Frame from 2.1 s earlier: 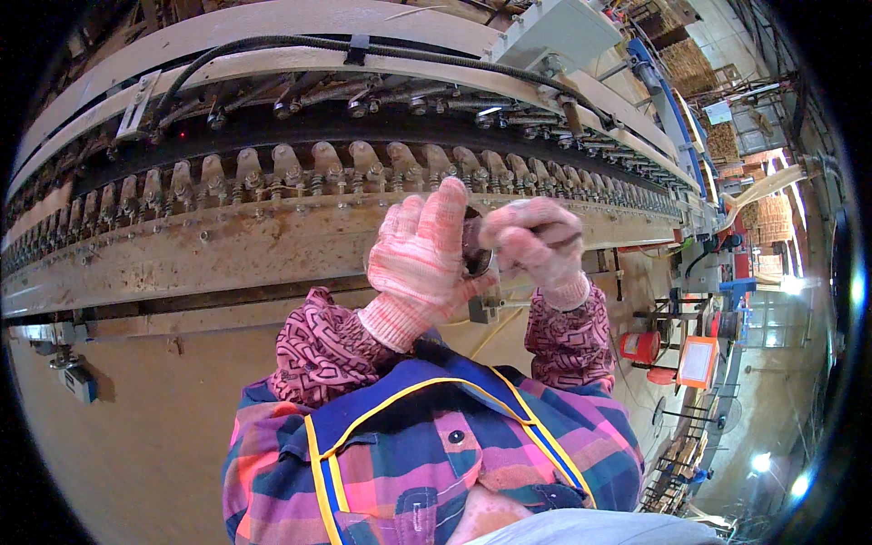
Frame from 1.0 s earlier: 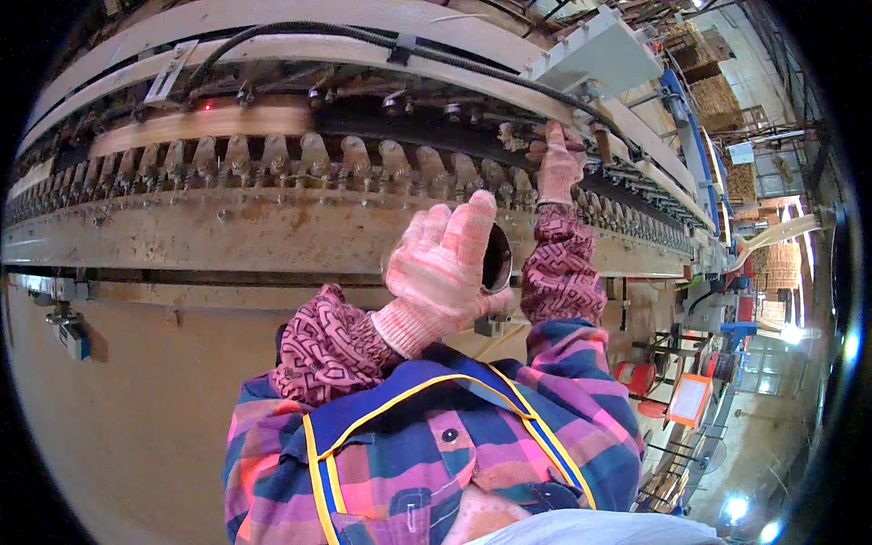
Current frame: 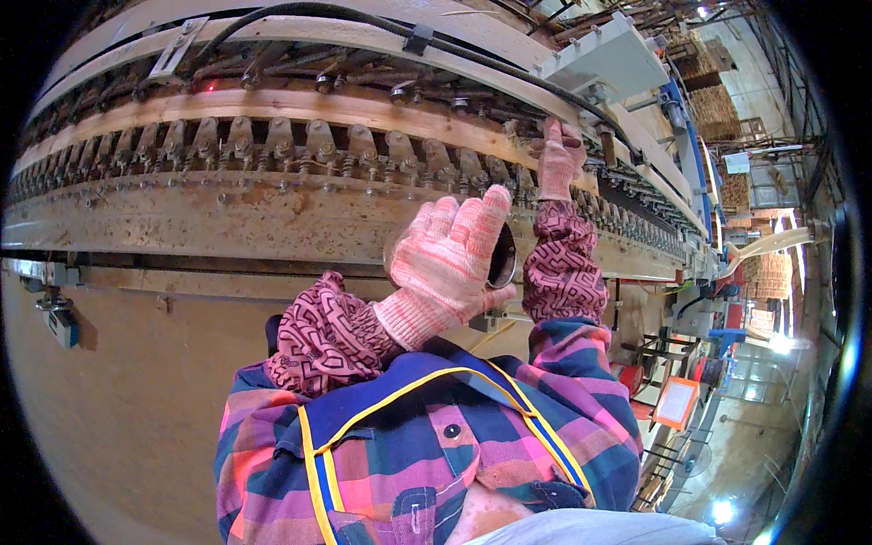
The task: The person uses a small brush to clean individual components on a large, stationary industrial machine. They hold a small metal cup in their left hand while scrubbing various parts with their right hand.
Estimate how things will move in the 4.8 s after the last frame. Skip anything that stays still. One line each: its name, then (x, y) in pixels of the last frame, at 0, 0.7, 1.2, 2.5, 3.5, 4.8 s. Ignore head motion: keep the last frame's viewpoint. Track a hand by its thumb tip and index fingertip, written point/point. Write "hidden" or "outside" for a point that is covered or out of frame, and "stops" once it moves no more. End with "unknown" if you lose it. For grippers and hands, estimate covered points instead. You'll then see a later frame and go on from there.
small metal cup: (480, 253) (475, 255) (475, 255) (470, 256) (447, 259) (429, 258)
left hand: (497, 294)/(493, 188) (498, 294)/(496, 192) (499, 291)/(498, 189) (502, 290)/(501, 189) (507, 287)/(506, 196) (508, 289)/(508, 211)
right hand: (551, 121)/(550, 124) (514, 162)/(513, 146) (517, 164)/(518, 151) (520, 161)/(518, 150) stops

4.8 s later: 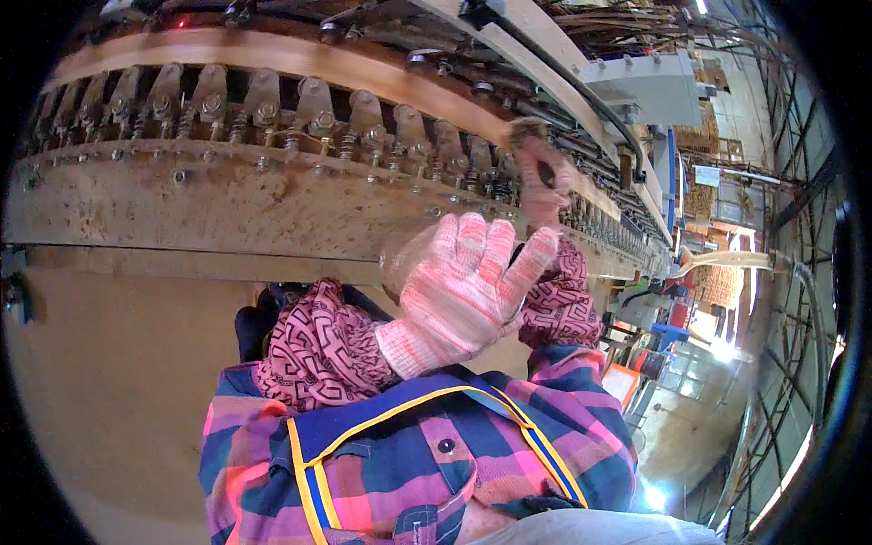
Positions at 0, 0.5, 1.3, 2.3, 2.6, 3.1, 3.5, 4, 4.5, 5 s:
small brush: (530, 138) (561, 167) (548, 150) (536, 139) (539, 135) (546, 136) (543, 128) stops
left hand: (513, 309)/(536, 238) (505, 319)/(537, 238) (511, 301)/(534, 242) (509, 303)/(534, 241) (509, 315)/(539, 240) (510, 306)/(539, 238) (509, 286)/(531, 242) (513, 294)/(535, 240) (510, 289)/(531, 239) (513, 308)/(533, 238)
right hand: (526, 154)/(533, 145) (584, 171)/(585, 164) (567, 151)/(572, 144) (553, 132)/(554, 133) (559, 129)/(561, 126) (560, 142)/(572, 137) (561, 135)/(573, 129) (560, 137)/(570, 123) (557, 137)/(561, 128) (569, 132)/(567, 129)

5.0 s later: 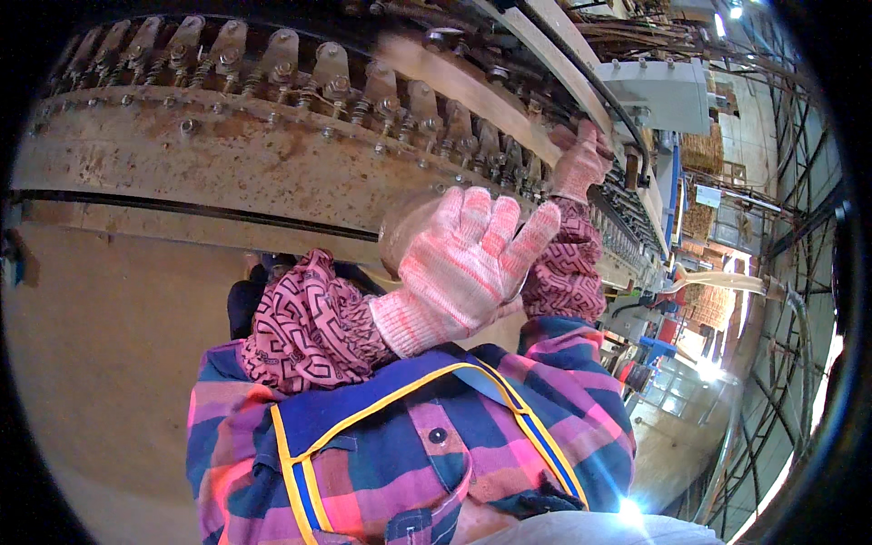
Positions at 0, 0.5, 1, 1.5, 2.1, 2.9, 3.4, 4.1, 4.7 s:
small metal cup: (433, 244) (435, 245) (435, 244) (433, 241) (451, 242) (465, 252) (461, 246) (447, 241) (442, 237)
small brush: (555, 120) (543, 111) (558, 123) (551, 120) (582, 188) (561, 256) (554, 132) (538, 119) (557, 126)
left hand: (515, 287)/(543, 215) (514, 289)/(545, 208) (521, 268)/(547, 211) (515, 271)/(539, 209) (507, 292)/(544, 209) (503, 294)/(546, 198) (509, 292)/(543, 213) (507, 291)/(545, 213) (511, 279)/(544, 202)
right hand: (580, 127)/(578, 125) (573, 115)/(573, 119) (574, 125)/(578, 130) (572, 125)/(572, 118) (627, 202)/(616, 193) (614, 246)/(577, 233) (576, 139)/(573, 137) (571, 124)/(563, 123) (586, 128)/(573, 130)

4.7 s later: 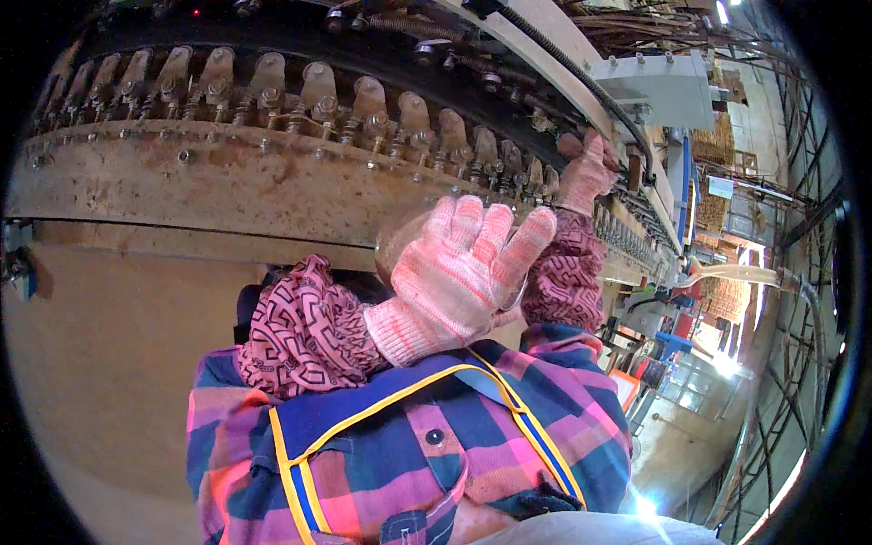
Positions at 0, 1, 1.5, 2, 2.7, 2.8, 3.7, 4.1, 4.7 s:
small brush: (560, 129) (544, 118) (555, 125) (566, 129) (562, 131) (535, 117) (541, 118) (559, 126) (559, 126)
right hand: (590, 130)/(576, 132) (567, 131)/(565, 128) (580, 134)/(581, 128) (597, 136)/(583, 133) (587, 137)/(579, 136) (574, 134)/(575, 134) (567, 122)/(570, 120) (588, 131)/(580, 129) (579, 131)/(577, 129)

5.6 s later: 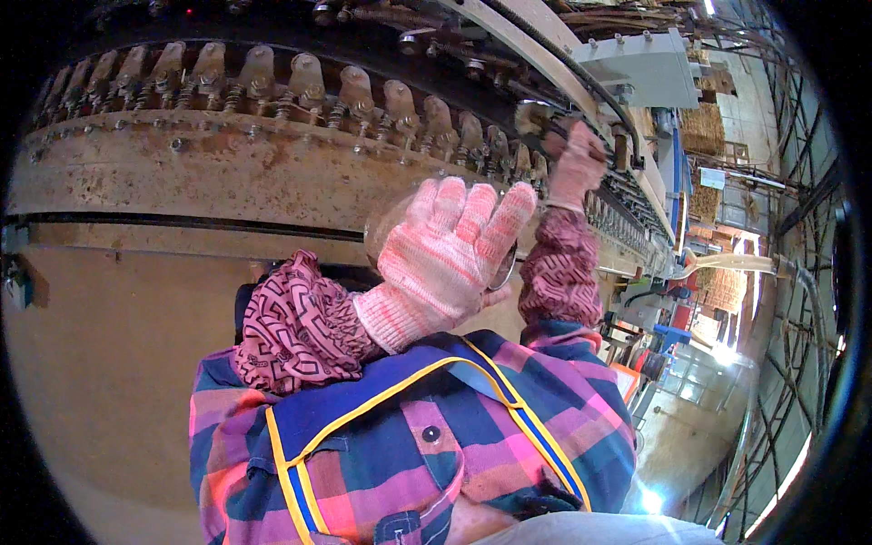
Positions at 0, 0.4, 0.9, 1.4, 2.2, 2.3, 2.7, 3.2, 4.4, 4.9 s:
small brush: (549, 125) (559, 153) (542, 144) (536, 122) (529, 111) (519, 102) (523, 100) (520, 100) (517, 103) (527, 109)
right hand: (570, 125)/(568, 125) (591, 161)/(579, 161) (567, 152)/(569, 148) (555, 125)/(551, 121) (543, 116)/(548, 111) (530, 111)/(541, 105) (540, 112)/(545, 109) (547, 118)/(554, 113) (537, 110)/(544, 105) (541, 106)/(545, 103)

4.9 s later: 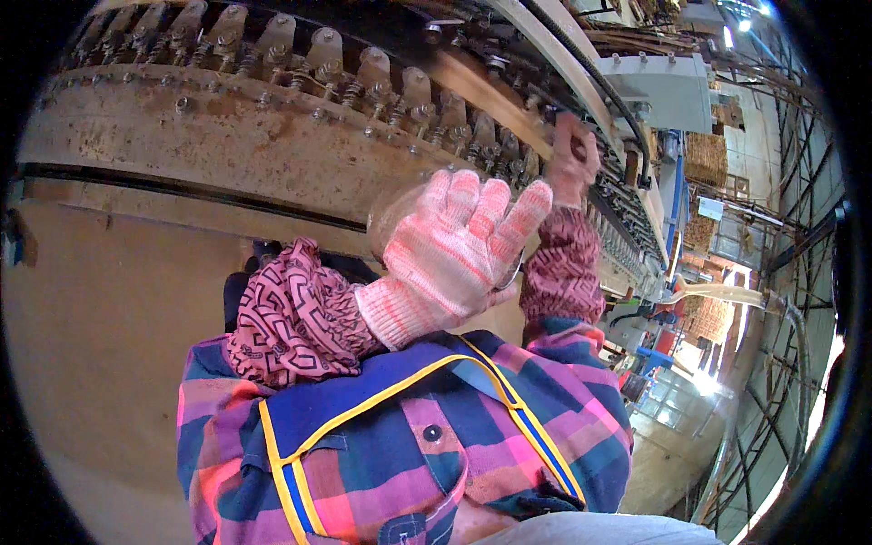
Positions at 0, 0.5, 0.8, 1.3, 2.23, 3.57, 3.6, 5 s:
small metal cup: (435, 234) (435, 235) (436, 234) (440, 239) (445, 234) (469, 216) (452, 222) (540, 87)
small brush: (545, 120) (545, 119) (543, 113) (535, 112) (541, 114) (478, 233) (459, 233) (574, 123)
left hand: (500, 284)/(538, 188) (499, 284)/(537, 190) (501, 284)/(535, 187) (499, 289)/(539, 190) (495, 283)/(531, 189) (457, 268)/(495, 159) (453, 268)/(486, 158) (515, 159)/(567, 13)
right hand: (559, 118)/(564, 116) (559, 120)/(561, 122) (556, 124)/(563, 117) (547, 117)/(555, 112) (554, 129)/(561, 126) (443, 245)/(453, 230) (432, 244)/(442, 230) (591, 127)/(575, 122)

